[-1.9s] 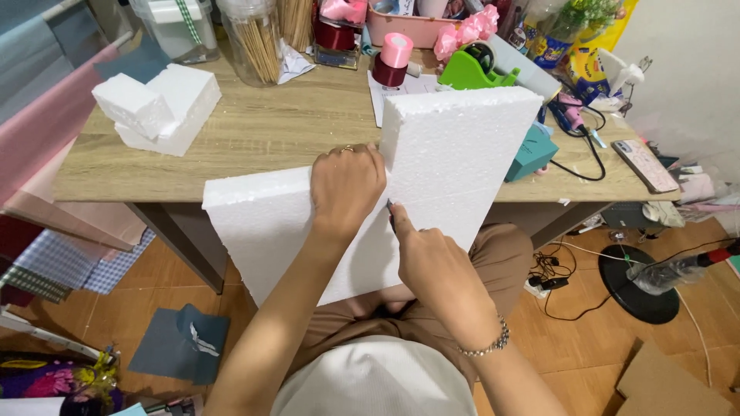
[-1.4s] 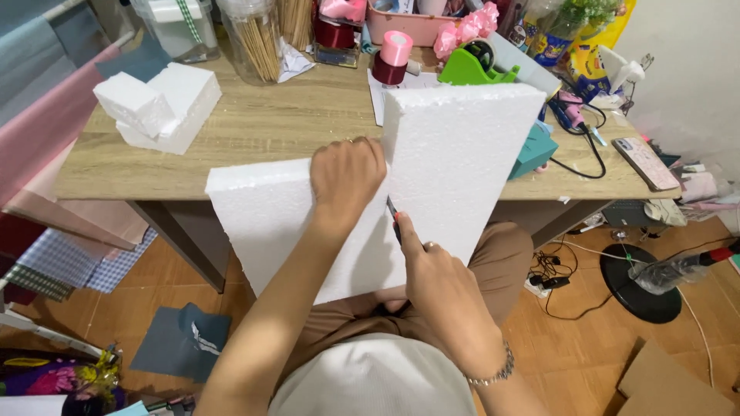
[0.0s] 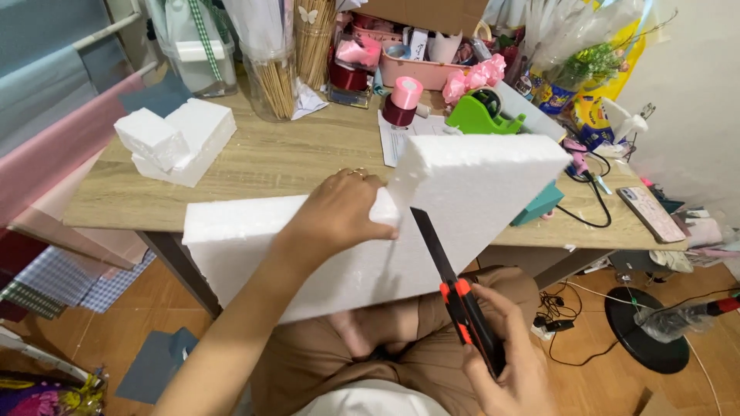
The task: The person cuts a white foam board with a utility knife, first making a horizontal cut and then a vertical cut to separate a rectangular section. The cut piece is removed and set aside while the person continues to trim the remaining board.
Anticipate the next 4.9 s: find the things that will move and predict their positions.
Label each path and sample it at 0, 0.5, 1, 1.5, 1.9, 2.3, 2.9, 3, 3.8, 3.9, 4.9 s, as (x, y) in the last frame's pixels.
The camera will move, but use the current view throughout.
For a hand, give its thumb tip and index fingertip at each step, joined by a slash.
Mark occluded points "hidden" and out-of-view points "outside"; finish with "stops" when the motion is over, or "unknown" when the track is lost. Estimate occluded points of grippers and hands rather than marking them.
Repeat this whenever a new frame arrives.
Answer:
red and black utility knife: (459, 300) (424, 265) (413, 259) (419, 265) (421, 265) (417, 262) (417, 262) (415, 258) (401, 251) (400, 249) (401, 266)
left hand: (396, 237)/(382, 180) (396, 248)/(372, 201) (388, 259)/(362, 215) (390, 259)/(365, 227) (391, 259)/(365, 227) (391, 259)/(362, 229) (392, 256)/(362, 218) (392, 258)/(366, 219) (391, 254)/(364, 209) (390, 252)/(363, 206) (386, 252)/(360, 212)
right hand: (470, 351)/(475, 289) (440, 326)/(441, 274) (438, 318)/(420, 264) (446, 331)/(428, 271) (451, 334)/(431, 275) (455, 332)/(427, 268) (444, 323)/(425, 269) (439, 314)/(424, 265) (420, 297)/(409, 256) (416, 298)/(408, 254) (421, 317)/(406, 269)

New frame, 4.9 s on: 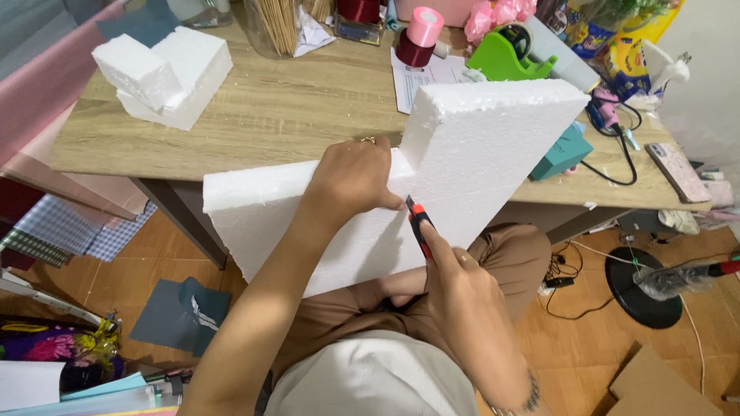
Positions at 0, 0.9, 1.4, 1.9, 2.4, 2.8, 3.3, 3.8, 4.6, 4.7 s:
large L-shaped white foam board: (387, 196) (383, 200) (384, 201) (383, 186) (423, 255) (479, 162) (516, 146) (480, 196) (459, 201) (449, 204)
red and black utility knife: (420, 221) (414, 216) (427, 241) (623, 292) (669, 300) outside (709, 277) (601, 255) (592, 251) (586, 247)
left hand: (402, 207)/(374, 162) (399, 203)/(371, 164) (400, 203)/(373, 162) (378, 175)/(363, 123) (386, 210)/(381, 164) (382, 147)/(386, 102) (440, 184)/(406, 169) (423, 215)/(408, 199) (373, 220)/(361, 214) (319, 208)/(323, 203)
right hand: (439, 274)/(425, 225) (434, 276)/(422, 214) (465, 309)/(437, 246) (623, 347)/(656, 285) (631, 326)/(647, 301) (737, 348)/outside (667, 299)/(680, 282) (579, 279)/(582, 257) (573, 275)/(575, 257) (567, 273)/(570, 250)

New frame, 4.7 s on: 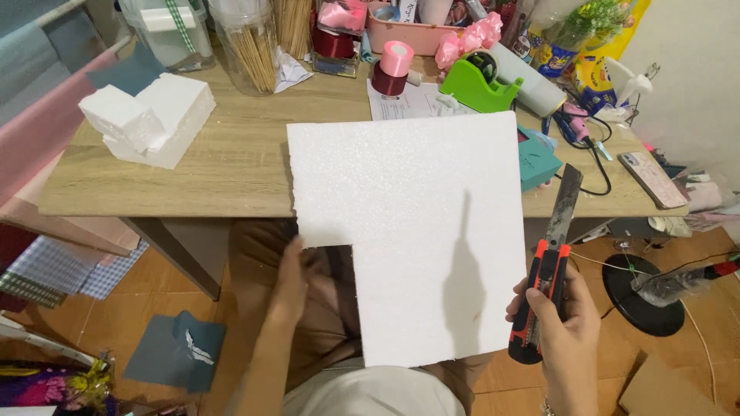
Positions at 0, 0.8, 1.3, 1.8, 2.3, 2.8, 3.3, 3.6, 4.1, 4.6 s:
large L-shaped white foam board: (419, 229) (421, 230) (425, 235) (437, 235) (437, 236) (431, 235) (428, 236) (431, 237) (428, 237) (461, 249)
red and black utility knife: (549, 263) (430, 249) (431, 241) (426, 183) (413, 181) (399, 187) (395, 197) (405, 192) (392, 169) (438, 212)
left hand: (296, 239)/(304, 234) (361, 126)/(361, 122) (361, 115)/(349, 129) (379, 87)/(362, 122) (369, 107)/(362, 137) (354, 115)/(353, 145) (355, 120)/(352, 147) (360, 117)/(358, 145) (355, 123)/(352, 155) (405, 118)/(398, 148)
right hand: (533, 290)/(536, 267) (425, 272)/(424, 246) (429, 259)/(421, 245) (425, 212)/(443, 179) (412, 212)/(424, 176) (400, 219)/(409, 182) (402, 249)/(405, 187) (416, 237)/(411, 195) (405, 205)/(398, 174) (443, 266)/(446, 208)

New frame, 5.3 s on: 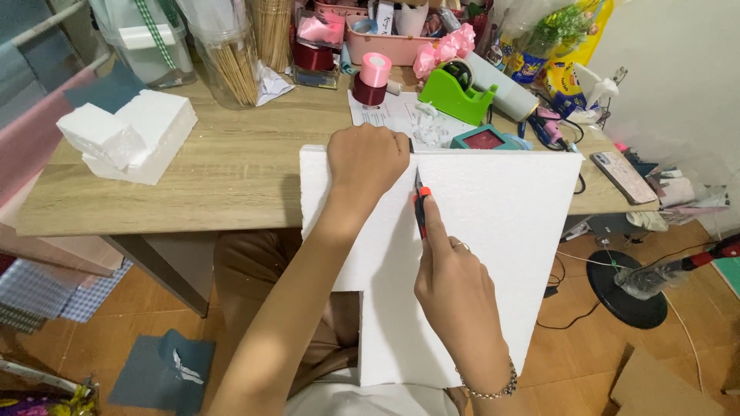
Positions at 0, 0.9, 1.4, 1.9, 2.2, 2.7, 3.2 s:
red and black utility knife: (421, 205) (423, 230) (416, 242) (410, 258) (411, 267) (409, 280) (411, 300)
right hand: (435, 254)/(429, 199) (427, 284)/(433, 235) (421, 293)/(424, 249) (415, 308)/(418, 265) (417, 318)/(419, 274) (414, 331)/(417, 288) (414, 350)/(420, 306)

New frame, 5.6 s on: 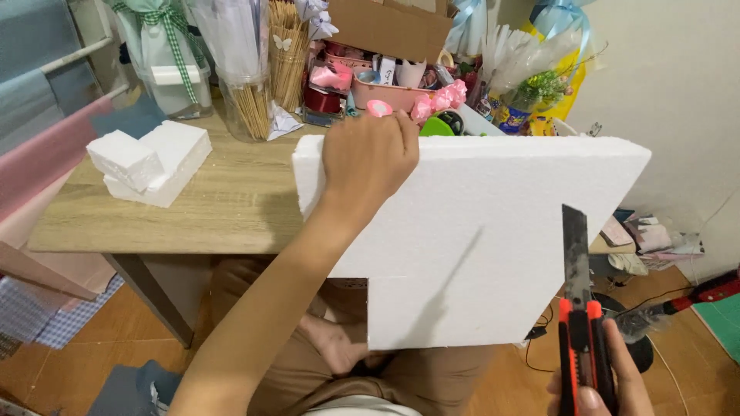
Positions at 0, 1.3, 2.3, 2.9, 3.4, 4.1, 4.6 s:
large L-shaped white foam board: (453, 231) (360, 234) (380, 268) (384, 267) stops
red and black utility knife: hidden (376, 273) (400, 293) (424, 306) (421, 311) (414, 306) (405, 289)
left hand: (396, 114)/(380, 158) (310, 172)/(296, 191) (381, 257)/(352, 209) (390, 259)/(362, 220) (389, 260)/(362, 219) (387, 256)/(360, 225) (384, 251)/(357, 224)

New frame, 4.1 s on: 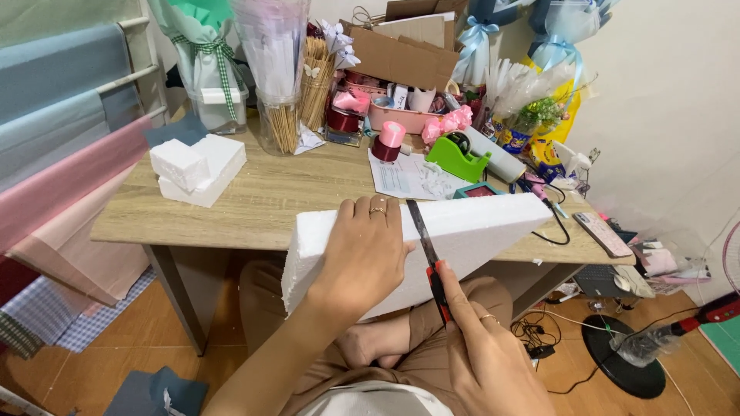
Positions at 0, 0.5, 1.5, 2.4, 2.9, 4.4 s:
red and black utility knife: (437, 281) (430, 264) (421, 255) (419, 257) (429, 275) (419, 277)
left hand: (412, 241)/(390, 214) (409, 237)/(387, 213) (405, 225)/(385, 198) (408, 226)/(386, 202) (415, 231)/(394, 205) (408, 222)/(386, 198)
right hand: (454, 331)/(443, 258) (449, 307)/(434, 244) (442, 307)/(426, 235) (437, 306)/(424, 236) (450, 326)/(434, 257) (435, 325)/(424, 260)

